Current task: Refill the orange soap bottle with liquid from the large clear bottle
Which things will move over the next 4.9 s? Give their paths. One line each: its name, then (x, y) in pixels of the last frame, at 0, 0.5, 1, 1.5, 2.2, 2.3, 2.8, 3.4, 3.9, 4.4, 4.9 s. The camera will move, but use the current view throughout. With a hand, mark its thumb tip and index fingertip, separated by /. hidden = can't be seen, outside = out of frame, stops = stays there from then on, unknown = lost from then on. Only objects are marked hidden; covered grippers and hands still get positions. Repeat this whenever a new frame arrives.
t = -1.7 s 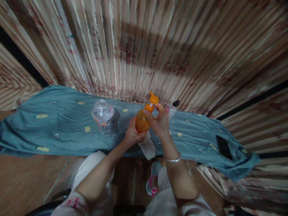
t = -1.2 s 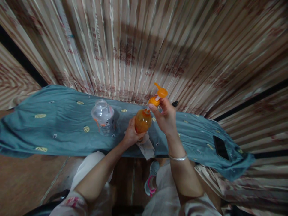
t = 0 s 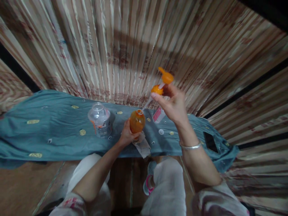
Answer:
orange pump head with tube: (158, 91) (162, 95) (192, 99) (190, 109) (201, 112) (214, 114) (198, 118) (156, 114) (146, 113) (143, 114) (145, 116)
right hand: (152, 96)/(156, 90) (157, 98)/(160, 92) (179, 104)/(185, 96) (182, 113)/(187, 103) (195, 116)/(201, 108) (207, 117)/(212, 110) (193, 122)/(199, 118) (152, 118)/(155, 113) (142, 116)/(144, 112) (138, 121)/(140, 117) (155, 121)/(163, 118)

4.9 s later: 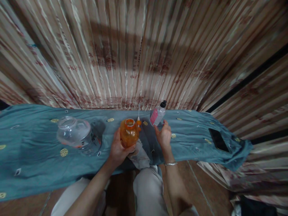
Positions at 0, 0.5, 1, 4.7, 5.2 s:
orange soap bottle: (129, 133) (129, 133) (129, 132) outside outside
large clear bottle: (79, 136) (79, 136) (79, 136) (81, 136) (84, 138)
left hand: (134, 144)/(124, 129) (134, 143)/(126, 130) (134, 143)/(125, 129) outside/(5, 211) outside
right hand: (153, 125)/(161, 120) (158, 114)/(160, 112) (161, 119)/(163, 114) (69, 154)/(97, 125) (71, 156)/(92, 135)

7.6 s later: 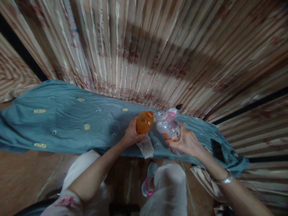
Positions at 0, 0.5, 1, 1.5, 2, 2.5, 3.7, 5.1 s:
large clear bottle: (169, 130) (170, 128) (170, 128) (170, 128) (171, 127) (170, 127) (173, 127) (175, 127)
right hand: (167, 140)/(174, 121) (167, 138)/(174, 118) (169, 138)/(175, 117) (169, 137)/(175, 118) (170, 137)/(176, 116) (172, 136)/(176, 114) (175, 137)/(177, 115) (177, 136)/(177, 115)

